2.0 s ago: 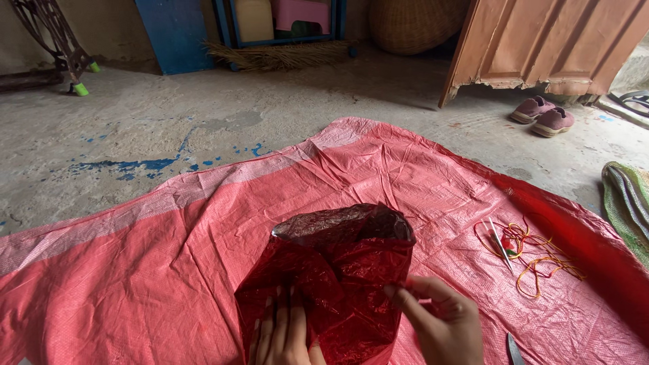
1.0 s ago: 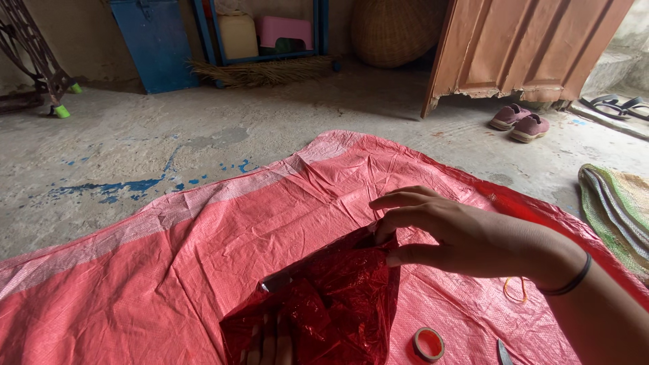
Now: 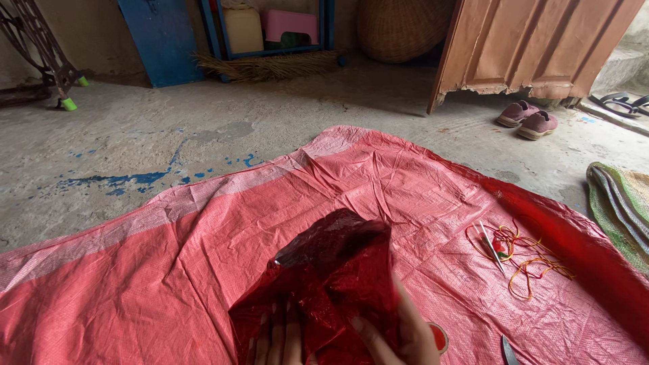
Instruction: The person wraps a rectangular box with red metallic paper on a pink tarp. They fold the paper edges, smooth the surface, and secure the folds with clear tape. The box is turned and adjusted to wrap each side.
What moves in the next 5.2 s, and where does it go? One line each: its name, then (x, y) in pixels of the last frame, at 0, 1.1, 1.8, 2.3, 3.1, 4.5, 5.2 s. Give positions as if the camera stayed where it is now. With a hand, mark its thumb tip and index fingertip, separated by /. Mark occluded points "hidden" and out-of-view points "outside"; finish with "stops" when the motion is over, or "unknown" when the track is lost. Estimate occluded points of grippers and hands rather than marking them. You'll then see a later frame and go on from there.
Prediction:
box wrapped in red metallic paper: (319, 299) (305, 307) (303, 307) (304, 307) (305, 309) (309, 330) (301, 329)
left hand: (314, 336)/(291, 297) (340, 343)/(315, 312) (323, 355)/(303, 318) (314, 348)/(308, 330) (349, 357)/(345, 343) outside/(318, 323) outside/(296, 353)
right hand: (357, 323)/(377, 265) (356, 314)/(339, 280) (347, 344)/(347, 267) (346, 328)/(341, 263) (356, 320)/(341, 275) outside/(308, 346) outside/(307, 353)

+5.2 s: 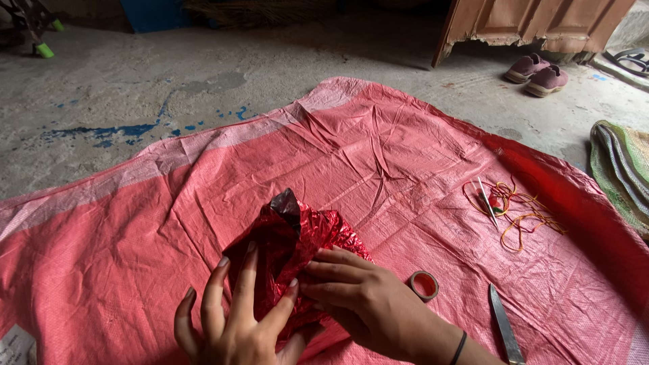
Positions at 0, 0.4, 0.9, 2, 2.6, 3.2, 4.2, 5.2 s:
left hand: (306, 330)/(290, 291) (281, 313)/(272, 285) (320, 208)/(276, 180) (296, 194)/(277, 197) (322, 231)/(277, 178) (263, 250)/(254, 240) (306, 254)/(287, 270) (302, 268)/(295, 277)
right hand: (320, 311)/(300, 289) (324, 326)/(301, 297) (323, 317)/(304, 302) (322, 322)/(300, 291) (327, 330)/(300, 291) (321, 329)/(296, 287) (324, 333)/(295, 287) (318, 328)/(295, 289)

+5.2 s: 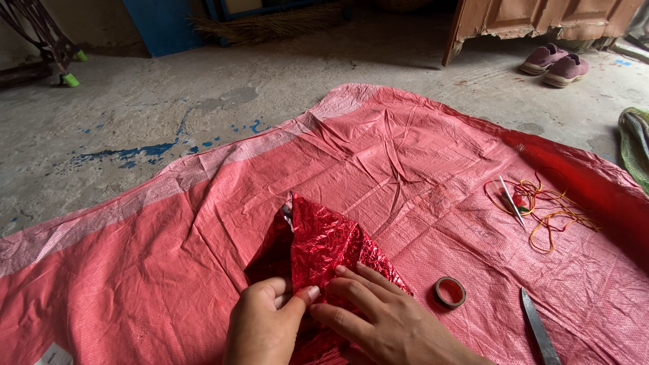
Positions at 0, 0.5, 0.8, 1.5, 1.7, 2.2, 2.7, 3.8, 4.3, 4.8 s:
left hand: (320, 283)/(314, 292) (313, 274)/(278, 276) (309, 269)/(292, 267) (316, 265)/(294, 219) (303, 264)/(305, 247) (321, 278)/(316, 254) (334, 295)/(341, 267) (339, 326)/(347, 291) (349, 333)/(345, 318) (338, 347)/(343, 323)
right hand: (340, 346)/(314, 306) (334, 353)/(310, 333) (333, 343)/(309, 307) (332, 354)/(309, 327) (333, 353)/(311, 324) (334, 353)/(315, 326) (327, 347)/(319, 326) (358, 348)/(354, 340) (359, 341)/(358, 288) (359, 343)/(354, 297)

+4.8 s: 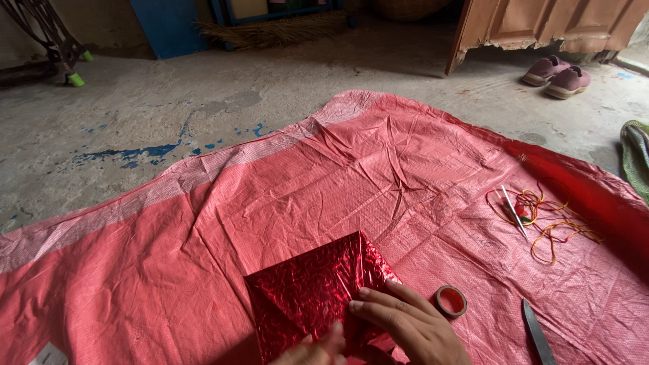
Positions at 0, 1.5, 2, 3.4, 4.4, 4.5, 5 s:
left hand: (339, 354)/(344, 330) (326, 333)/(312, 295) (326, 343)/(319, 310) (325, 327)/(324, 307) (340, 338)/(342, 319) (341, 337)/(343, 316) (335, 337)/(340, 314)
right hand: (362, 350)/(358, 303) (348, 337)/(342, 311) (349, 337)/(343, 320) (360, 331)/(353, 314) (386, 333)/(382, 308) (383, 330)/(380, 301) (374, 324)/(371, 303)

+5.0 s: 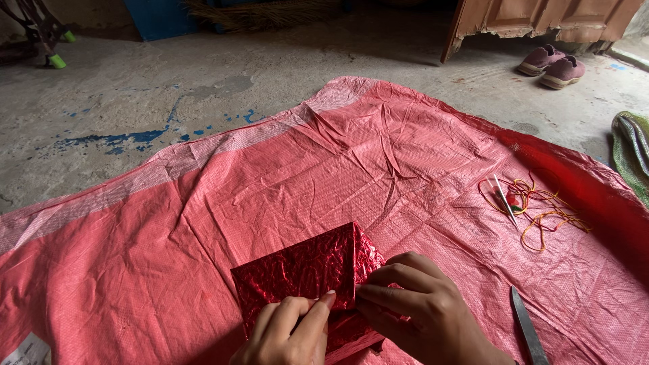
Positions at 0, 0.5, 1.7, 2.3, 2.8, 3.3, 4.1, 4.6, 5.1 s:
box wrapped in red metallic paper: (312, 290) (315, 291) (309, 287) (311, 286) (312, 286) (309, 281) (311, 281) (311, 276) (309, 272)
left hand: (323, 326)/(328, 303) (335, 321)/(335, 309) (327, 318)/(330, 298) (330, 322)/(329, 311) (326, 324)/(321, 271) (331, 325)/(314, 230) (315, 309)/(316, 239) (313, 263)/(315, 230) (313, 271)/(322, 235)
right hand: (363, 312)/(360, 291) (361, 314)/(352, 296) (365, 325)/(342, 290) (364, 325)/(343, 287) (363, 326)/(347, 298) (364, 313)/(345, 279) (354, 296)/(327, 230) (357, 313)/(321, 215) (352, 309)/(325, 224)

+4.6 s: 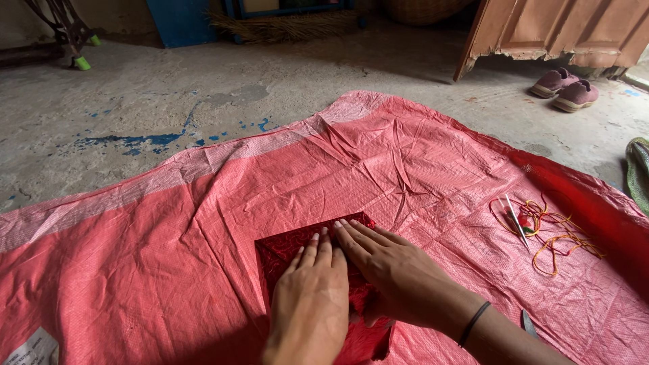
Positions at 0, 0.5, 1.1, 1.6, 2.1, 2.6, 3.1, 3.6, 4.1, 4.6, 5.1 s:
box wrapped in red metallic paper: (324, 282) (322, 278) (325, 289) (323, 292) (327, 299) (323, 300) stops
left hand: (326, 269)/(330, 237) (326, 278)/(336, 242) (361, 345)/(334, 240) (343, 318)/(340, 255) (369, 330)/(329, 269) (361, 314)/(336, 264) (356, 319)/(334, 269) (351, 321)/(339, 274) (348, 317)/(346, 278) (344, 321)/(344, 280) (347, 332)/(348, 284)
right hand: (368, 322)/(337, 223) (364, 317)/(341, 232) (368, 339)/(352, 259) (375, 340)/(360, 268) (428, 270)/(408, 255) (404, 279)/(385, 259) (374, 280)/(379, 253) (367, 282)/(374, 252) (371, 290)/(394, 250) (367, 333)/(369, 294) (372, 351)/(361, 301)

